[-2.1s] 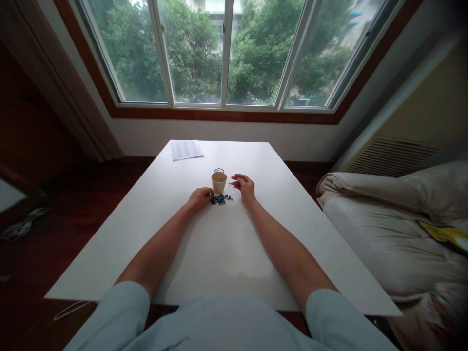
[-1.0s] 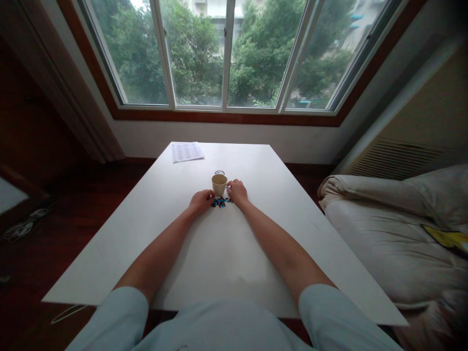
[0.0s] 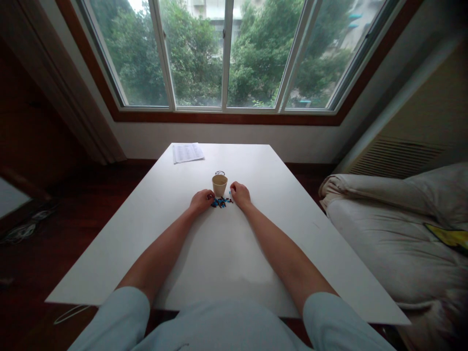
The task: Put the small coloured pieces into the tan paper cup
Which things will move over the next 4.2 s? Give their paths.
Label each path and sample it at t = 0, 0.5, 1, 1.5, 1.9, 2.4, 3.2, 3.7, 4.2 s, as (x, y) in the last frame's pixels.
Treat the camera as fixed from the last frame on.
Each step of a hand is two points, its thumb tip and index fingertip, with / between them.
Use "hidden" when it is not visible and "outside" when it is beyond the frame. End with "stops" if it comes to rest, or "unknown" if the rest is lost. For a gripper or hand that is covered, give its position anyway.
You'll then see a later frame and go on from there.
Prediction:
small yellow piece: hidden (230, 191) (230, 190) (225, 179) (224, 179) hidden hidden hidden hidden
small coloured piece: hidden hidden hidden hidden hidden (214, 198) (213, 197) (209, 186) (214, 180)
left hand: (213, 199)/(215, 198) (213, 200)/(216, 198) (214, 200)/(216, 197) (216, 200)/(216, 198) (216, 200)/(216, 199) (215, 200)/(216, 198) (213, 198)/(214, 197) (209, 187)/(209, 185) (215, 182)/(215, 181)
right hand: (234, 189)/(232, 189) (231, 194)/(230, 190) (232, 190)/(231, 189) (228, 183)/(227, 179) (229, 182)/(227, 179) (236, 182)/(234, 180) (232, 184)/(230, 183) stops

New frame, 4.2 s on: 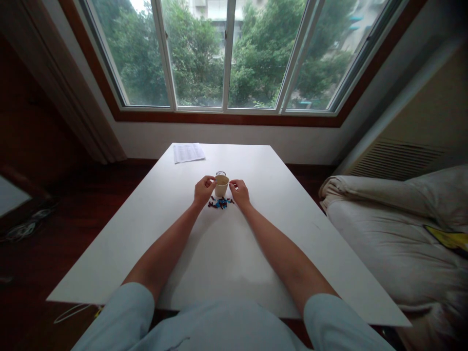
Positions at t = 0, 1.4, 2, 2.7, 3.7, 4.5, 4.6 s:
small coloured piece: hidden hidden (215, 199) (214, 199) (213, 192) (216, 184) (217, 183)
left hand: (216, 183)/(216, 181) (214, 199)/(216, 197) (214, 200)/(215, 199) (215, 200)/(215, 198) (211, 193)/(212, 191) (216, 186)/(216, 184) (215, 185)/(216, 184)
right hand: (232, 184)/(231, 184) (230, 198)/(227, 198) stops

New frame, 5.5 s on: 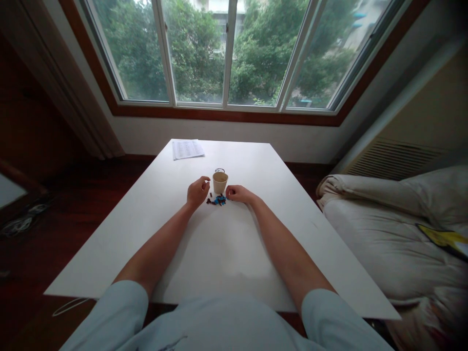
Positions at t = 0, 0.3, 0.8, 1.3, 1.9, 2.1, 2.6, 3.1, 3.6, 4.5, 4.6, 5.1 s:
small dark piece: hidden hidden (225, 194) (227, 191) (229, 176) (224, 179) (223, 179) hidden hidden hidden hidden hidden
small coloured piece: hidden hidden hidden hidden hidden hidden (214, 198) (215, 198) (214, 175) hidden hidden hidden
left hand: (207, 184)/(210, 182) (210, 189)/(213, 188) (210, 197)/(212, 198) (211, 202)/(215, 201) (211, 202)/(214, 200) (210, 203)/(215, 201) (212, 202)/(215, 202) (212, 200)/(215, 201) (214, 177)/(215, 177) (212, 180)/(212, 179) (210, 181)/(211, 181) (215, 198)/(218, 195)
right hand: (231, 198)/(228, 197) (231, 199)/(227, 198) (231, 200)/(227, 198) (230, 195)/(228, 194) (232, 180)/(230, 177) (227, 182)/(225, 179) (226, 182)/(225, 179) (232, 180)/(230, 178) (237, 181)/(235, 180) (230, 188)/(228, 189) (229, 193)/(226, 194) (228, 197)/(225, 196)

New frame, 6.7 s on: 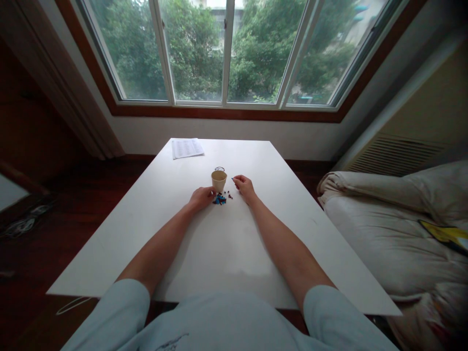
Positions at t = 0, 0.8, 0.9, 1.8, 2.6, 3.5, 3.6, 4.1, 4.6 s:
small coloured piece: hidden (213, 192) (213, 192) (219, 190) (214, 174) hidden hidden hidden hidden
left hand: (214, 195)/(216, 195) (213, 193)/(214, 193) (213, 193)/(214, 193) (219, 192)/(219, 192) (216, 175)/(215, 177) (210, 179)/(209, 180) (211, 181)/(211, 182) (218, 198)/(217, 198) (214, 197)/(216, 197)
right hand: (233, 179)/(234, 181) (226, 176)/(226, 178) (226, 176)/(226, 178) (233, 176)/(234, 177) (233, 178)/(233, 180) (232, 186)/(232, 186) (230, 190)/(230, 191) (228, 196)/(227, 196) (228, 195)/(226, 195)

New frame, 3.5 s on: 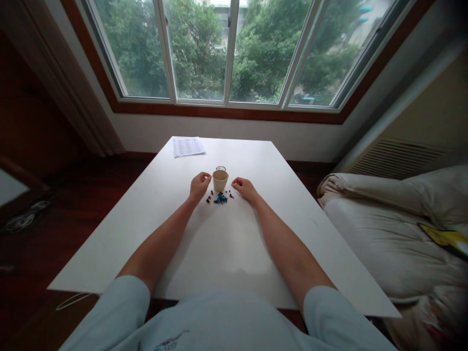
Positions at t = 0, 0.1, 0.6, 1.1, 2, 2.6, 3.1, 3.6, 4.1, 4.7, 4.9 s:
small blue piece: hidden hidden hidden hidden (216, 194) (216, 193) (217, 180) (215, 176) (216, 175) hidden hidden
left hand: (211, 178)/(211, 179) (212, 180)/(212, 181) (219, 197)/(218, 197) (215, 196)/(216, 196) (216, 197)/(214, 194) (217, 193)/(216, 191) (217, 183)/(215, 180) (215, 179)/(214, 176) (215, 179)/(215, 176) (211, 179)/(212, 179) (205, 179)/(207, 177)
right hand: (233, 185)/(233, 186) (231, 189)/(231, 190) (229, 195)/(227, 196) (229, 194)/(226, 194) (230, 193)/(228, 192) stops

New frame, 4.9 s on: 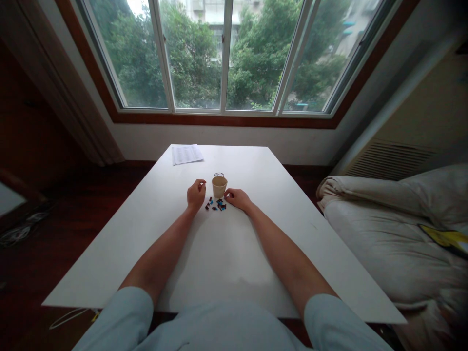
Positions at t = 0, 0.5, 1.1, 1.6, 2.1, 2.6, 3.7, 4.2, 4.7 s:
small dark piece: hidden hidden hidden (225, 196) (225, 196) (225, 196) (230, 181) (222, 184) (222, 184)
left hand: (204, 186)/(206, 184) (201, 193)/(203, 188) (203, 194)/(206, 192) (207, 196)/(210, 196) (207, 196)/(210, 195) (209, 197)/(209, 197) stops
right hand: (228, 199)/(226, 197) (227, 199)/(226, 197) (227, 198)/(226, 197) (227, 198)/(226, 196) (227, 198)/(226, 196) (227, 198)/(226, 196) (232, 184)/(232, 181) (226, 186)/(225, 183) (226, 185)/(225, 184)

